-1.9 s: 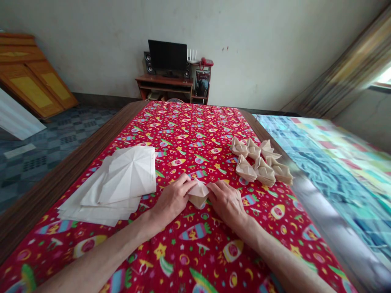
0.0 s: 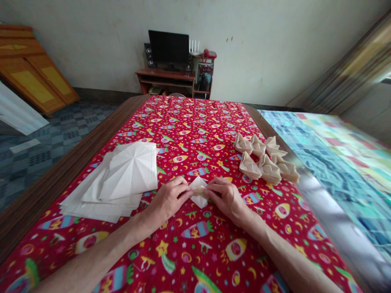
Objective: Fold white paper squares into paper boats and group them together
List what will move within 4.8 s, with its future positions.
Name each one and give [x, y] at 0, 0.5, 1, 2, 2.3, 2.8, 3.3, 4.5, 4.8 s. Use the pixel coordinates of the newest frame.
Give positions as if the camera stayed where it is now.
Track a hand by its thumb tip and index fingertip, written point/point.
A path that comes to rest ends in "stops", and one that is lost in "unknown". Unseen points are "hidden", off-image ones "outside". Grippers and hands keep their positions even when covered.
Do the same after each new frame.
white folded paper boat: [199, 191] [199, 192] [198, 192] [199, 192] [198, 192] [201, 191] [202, 180] [202, 191] [202, 191]
left hand: [192, 190]/[191, 194] [191, 186]/[186, 190] [190, 185]/[185, 188] [188, 200]/[197, 186] [183, 199]/[190, 188] [194, 183]/[188, 190] [193, 175]/[193, 167] [190, 198]/[199, 193] [193, 200]/[198, 196]
right hand: [205, 190]/[203, 194] [206, 184]/[209, 189] [205, 183]/[210, 189] [220, 202]/[203, 189] [226, 204]/[209, 189] [213, 198]/[207, 189] [209, 179]/[205, 186] [214, 188]/[214, 189] [211, 204]/[205, 196]

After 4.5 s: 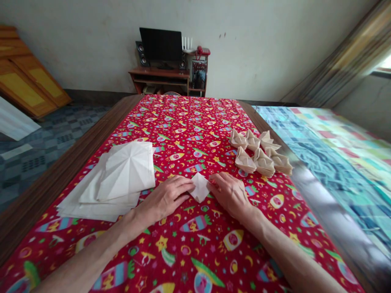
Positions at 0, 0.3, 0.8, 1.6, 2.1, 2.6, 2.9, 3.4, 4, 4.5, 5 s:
white folded paper boat: [199, 187] [199, 187] [199, 186] [199, 182] [199, 180] [200, 180] [202, 181] [199, 180] [196, 179] [198, 175] [199, 185]
left hand: [188, 195]/[196, 189] [190, 196]/[195, 192] [192, 204]/[200, 204] [191, 187]/[192, 188] [192, 180]/[187, 184] [193, 185]/[200, 176] [199, 199]/[206, 183] [191, 198]/[199, 183] [192, 188]/[191, 177] [194, 181]/[192, 165] [199, 183]/[206, 167]
right hand: [210, 183]/[211, 184] [208, 199]/[202, 192] [208, 199]/[203, 192] [207, 187]/[205, 190] [207, 182]/[211, 186] [207, 182]/[210, 186] [212, 176]/[214, 182] [214, 200]/[202, 187] [202, 185]/[203, 185] [204, 180]/[202, 184] [205, 187]/[202, 183]

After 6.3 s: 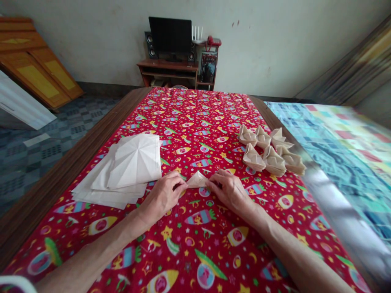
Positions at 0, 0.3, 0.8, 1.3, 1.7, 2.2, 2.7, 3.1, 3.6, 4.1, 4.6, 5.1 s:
white folded paper boat: [197, 181] [197, 180] [197, 180] [201, 181] [201, 180] [198, 180] [195, 180] [194, 176] [198, 171] [203, 177] stops
left hand: [186, 184]/[185, 190] [186, 183]/[184, 189] [185, 183]/[183, 179] [194, 194]/[205, 177] [197, 199]/[205, 181] [187, 196]/[196, 183] [186, 188]/[192, 172] [192, 183]/[196, 170] [198, 172]/[201, 161] [197, 177]/[204, 170] [197, 181]/[198, 185] [196, 177]/[194, 184]
right hand: [209, 182]/[209, 186] [207, 181]/[211, 185] [207, 181]/[210, 185] [207, 181]/[211, 186] [208, 182]/[206, 181] [215, 203]/[202, 189] [202, 188]/[200, 179] [200, 182]/[201, 177] [203, 172]/[206, 176] [211, 179]/[206, 176] [210, 182]/[207, 182] [208, 178]/[209, 180]

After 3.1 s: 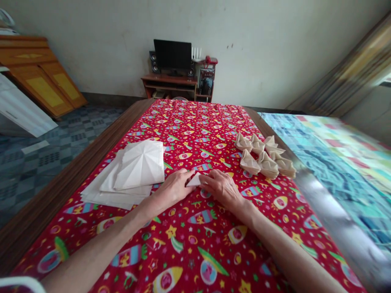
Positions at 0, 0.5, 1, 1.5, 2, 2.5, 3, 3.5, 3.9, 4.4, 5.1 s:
white folded paper boat: [195, 180] [199, 174] [204, 180] [204, 180] [202, 183] [203, 182] [203, 182] [203, 178] [198, 174] [204, 182] [203, 184]
left hand: [194, 186]/[197, 174] [200, 175]/[202, 165] [198, 180]/[205, 174] [199, 184]/[200, 188] [198, 180]/[195, 186] [198, 180]/[194, 184] [196, 182]/[192, 183] [199, 181]/[194, 186] [194, 173]/[195, 176] [199, 182]/[201, 180] [199, 181]/[196, 184]
right hand: [201, 185]/[202, 180] [204, 175]/[207, 179] [212, 182]/[207, 179] [211, 184]/[208, 185] [208, 181]/[209, 183] [208, 180]/[212, 183] [209, 180]/[214, 182] [210, 179]/[212, 185] [206, 182]/[205, 182] [210, 185]/[209, 187] [210, 183]/[211, 186]

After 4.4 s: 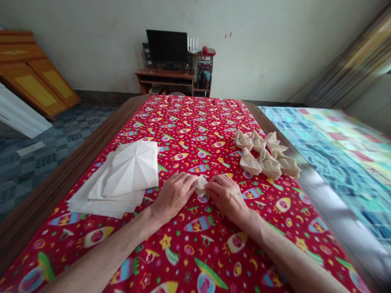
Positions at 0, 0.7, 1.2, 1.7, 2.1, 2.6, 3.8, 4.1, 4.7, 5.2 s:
white folded paper boat: [201, 185] [201, 186] [200, 186] [200, 187] [199, 190] [203, 191] [204, 178] [209, 178] [213, 181] [206, 181]
left hand: [196, 185]/[198, 183] [196, 183]/[193, 187] [197, 183]/[190, 185] [197, 179]/[195, 181] [198, 182]/[198, 183] [201, 185]/[202, 186] [185, 173]/[185, 177] [188, 182]/[204, 173] [209, 202]/[215, 183] [204, 201]/[212, 186]
right hand: [208, 188]/[206, 190] [207, 185]/[209, 189] [204, 185]/[211, 187] [206, 188]/[210, 192] [206, 190]/[207, 192] [206, 183]/[206, 188] [223, 172]/[223, 178] [222, 174]/[223, 180] [222, 175]/[222, 180] [217, 196]/[205, 185]

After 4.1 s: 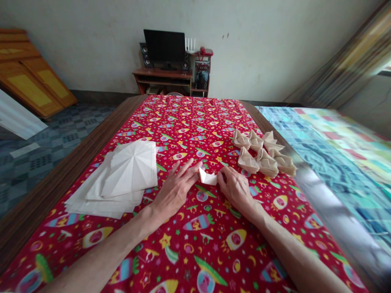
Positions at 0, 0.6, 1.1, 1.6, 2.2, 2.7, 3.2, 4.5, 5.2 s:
white folded paper boat: [207, 177] [211, 180] [205, 180] [200, 182] [199, 183] [198, 178] [201, 191] [208, 182] [252, 157]
left hand: [187, 181]/[202, 172] [208, 201]/[214, 182] [202, 200]/[210, 185] [187, 192]/[194, 185] [189, 185]/[196, 173] [201, 182]/[201, 176] [196, 183]/[196, 194] [204, 187]/[203, 175] [199, 189]/[204, 186]
right hand: [220, 173]/[221, 179] [220, 174]/[220, 179] [216, 195]/[204, 184] [214, 189]/[210, 182] [212, 189]/[210, 193] [207, 196]/[207, 203] [206, 188]/[212, 186] [214, 183]/[211, 187] [257, 154]/[259, 161]

